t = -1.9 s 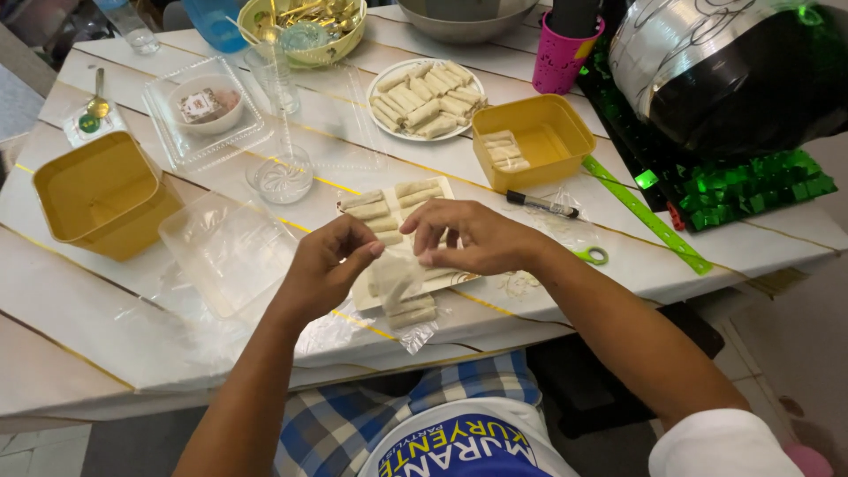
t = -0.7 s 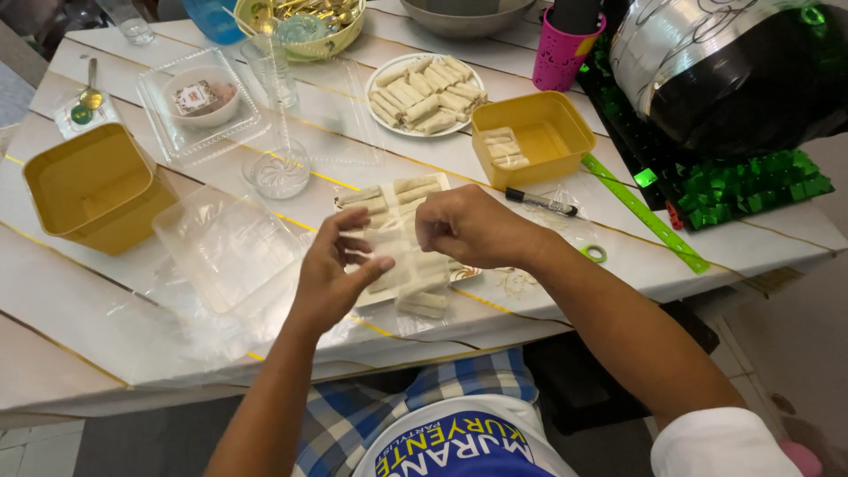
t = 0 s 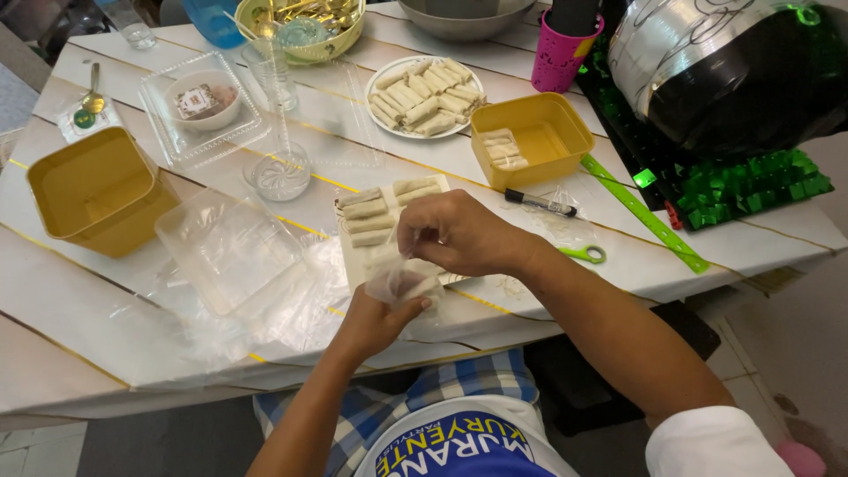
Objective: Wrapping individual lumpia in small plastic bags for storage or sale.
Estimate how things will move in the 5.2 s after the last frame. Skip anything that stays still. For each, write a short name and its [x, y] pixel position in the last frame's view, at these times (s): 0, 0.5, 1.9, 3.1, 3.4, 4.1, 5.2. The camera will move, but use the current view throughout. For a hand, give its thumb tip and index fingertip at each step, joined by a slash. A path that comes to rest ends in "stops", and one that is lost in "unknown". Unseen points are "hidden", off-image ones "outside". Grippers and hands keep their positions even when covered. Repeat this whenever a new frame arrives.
small clear plastic bag of lumpia: [403, 282] [416, 297] [413, 287] [411, 299] [418, 283] stops
left hand: [430, 300]/[424, 282] [411, 278]/[401, 262] [369, 275]/[390, 271] [419, 272]/[412, 283] [414, 264]/[407, 274] [416, 256]/[411, 260] [402, 284]/[392, 285]
right hand: [402, 250]/[407, 252] [420, 276]/[430, 182] [430, 275]/[426, 277] [420, 310]/[423, 301] [431, 283]/[433, 277] [448, 273]/[447, 261] [432, 266]/[436, 257]

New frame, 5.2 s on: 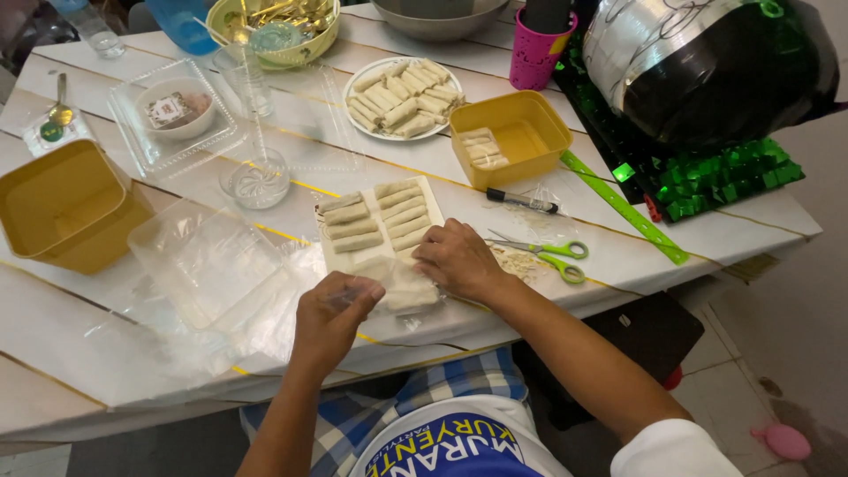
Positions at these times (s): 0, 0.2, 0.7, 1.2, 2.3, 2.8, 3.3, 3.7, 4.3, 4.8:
single lumpia roll: hidden hidden [440, 204] [443, 181] [402, 196] [409, 193] [403, 205] [400, 208] [392, 233] [406, 212]
left hand: [385, 290]/[375, 291] [380, 282]/[371, 284] [376, 267]/[362, 247] [366, 250]/[360, 242] [374, 234]/[373, 231] [381, 247]/[378, 243] [377, 239]/[375, 237] [375, 241]/[373, 239] [371, 251]/[372, 250] [383, 258]/[382, 251]
right hand: [416, 270]/[421, 260] [418, 264]/[421, 256] [448, 201]/[439, 185] [441, 186]/[435, 164] [399, 213]/[396, 185] [402, 205]/[400, 178] [398, 223]/[390, 197] [400, 229]/[391, 202] [389, 253]/[382, 229] [409, 228]/[402, 203]

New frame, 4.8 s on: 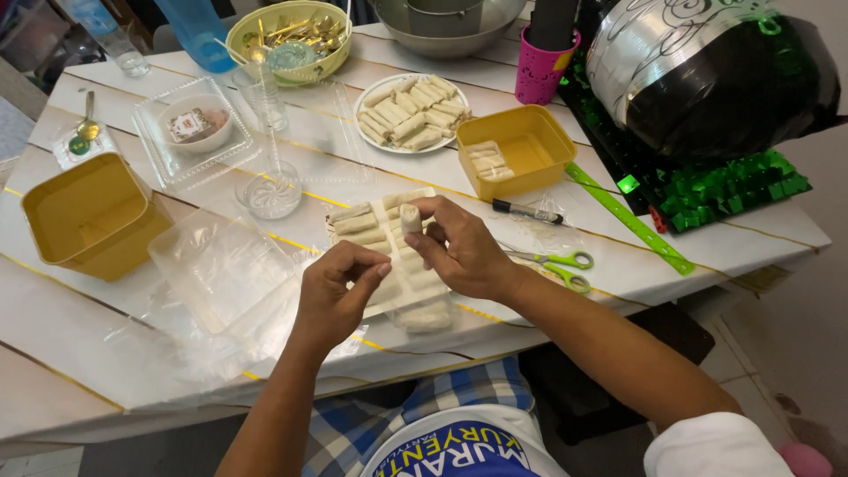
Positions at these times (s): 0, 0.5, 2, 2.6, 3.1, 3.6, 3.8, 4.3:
single lumpia roll: [411, 221] [410, 192] [409, 204] [402, 216] [401, 213] [397, 230] [395, 240] [410, 261]
left hand: [388, 265]/[388, 258] [374, 247]/[386, 244] [380, 275]/[381, 276] [378, 260]/[378, 242] [373, 255]/[377, 250] [372, 256]/[374, 250] [373, 254]/[377, 250] [376, 262]/[380, 260]
right hand: [414, 236]/[407, 213] [412, 208]/[407, 185] [412, 220]/[407, 200] [405, 234]/[398, 212] [405, 227]/[398, 206] [401, 248]/[395, 231] [402, 255]/[399, 241] [409, 266]/[407, 266]

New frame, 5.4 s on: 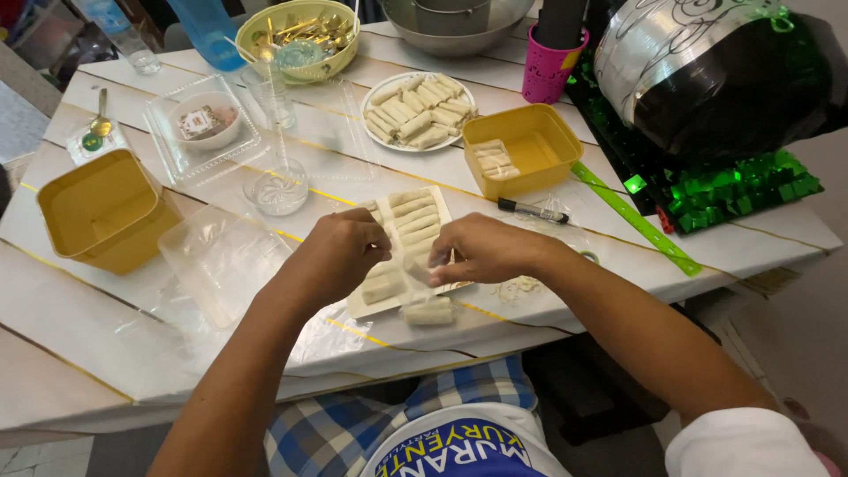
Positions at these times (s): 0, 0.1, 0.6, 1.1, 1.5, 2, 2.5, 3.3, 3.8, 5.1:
small clear plastic bag of lumpia: [423, 293] [424, 295] [432, 282] [432, 275] [436, 274] [435, 269] [407, 295] [406, 316] [399, 323] [409, 334]
single lumpia roll: [420, 276] [423, 277] [435, 273] [430, 275] hidden hidden hidden [408, 303] [395, 309] [409, 322]
left hand: [383, 255]/[383, 255] [380, 256]/[382, 256] [388, 248]/[385, 245] [384, 231]/[384, 231] [400, 222]/[399, 220] [404, 214]/[388, 192] [429, 316]/[409, 297] [416, 330]/[398, 314] [405, 342]/[387, 328] [405, 355]/[386, 338]
right hand: [432, 278]/[436, 271] [436, 272]/[442, 264] [449, 259]/[457, 250] [436, 244]/[444, 230] [428, 298]/[416, 245] [423, 265]/[441, 267] [395, 267]/[389, 260] [440, 291]/[457, 228] [459, 294]/[455, 261] [463, 320]/[446, 322]

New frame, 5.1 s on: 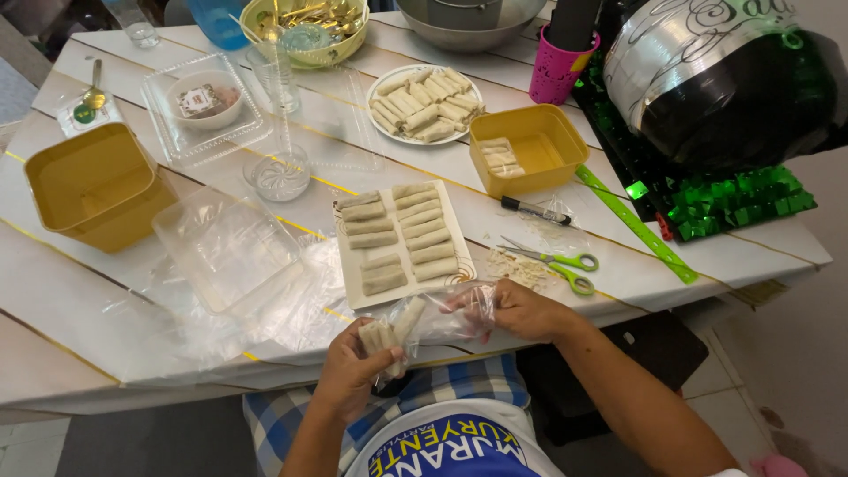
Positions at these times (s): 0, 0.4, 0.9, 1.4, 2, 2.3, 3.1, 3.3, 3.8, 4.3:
small clear plastic bag of lumpia: [408, 330] [411, 336] [411, 338] [411, 337] [411, 341] [409, 342] [404, 342] [397, 336] [391, 341] [383, 330]
single lumpia roll: [408, 318] [413, 324] [414, 322] [419, 325] [418, 323] [417, 334] hidden hidden hidden hidden
left hand: [402, 351]/[383, 333] [405, 353]/[388, 339] [403, 349]/[388, 333] [408, 349]/[394, 333] [411, 352]/[401, 337] [408, 354]/[402, 341] [386, 355]/[388, 330] [377, 357]/[382, 319] [386, 357]/[388, 312] [379, 349]/[365, 310]
right hand: [464, 319]/[446, 320] [451, 329]/[436, 323] [444, 340]/[426, 322] [444, 328]/[437, 337] [433, 333]/[423, 317] [426, 331]/[422, 332] [424, 335]/[421, 323] [417, 301]/[409, 302] [393, 294]/[399, 300] [377, 281]/[364, 284]

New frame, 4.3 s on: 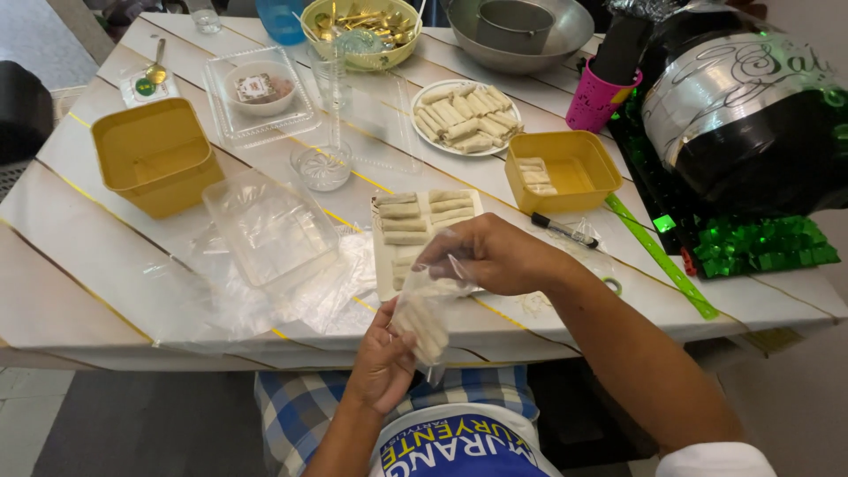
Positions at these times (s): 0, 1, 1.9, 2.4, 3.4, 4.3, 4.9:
small clear plastic bag of lumpia: [425, 318] [426, 308] [430, 301] [439, 306] [442, 306] [443, 307] [447, 284]
left hand: [415, 338]/[402, 300] [412, 310]/[395, 284] [432, 309]/[416, 290] [432, 302]/[421, 297] [432, 284]/[426, 297] [414, 290]/[415, 300] [398, 293]/[377, 283]
right hand: [433, 268]/[420, 270] [427, 312]/[429, 280] [448, 295]/[443, 275] [452, 310]/[458, 279] [452, 279]/[448, 277] [456, 298]/[465, 260] [458, 296]/[463, 259]

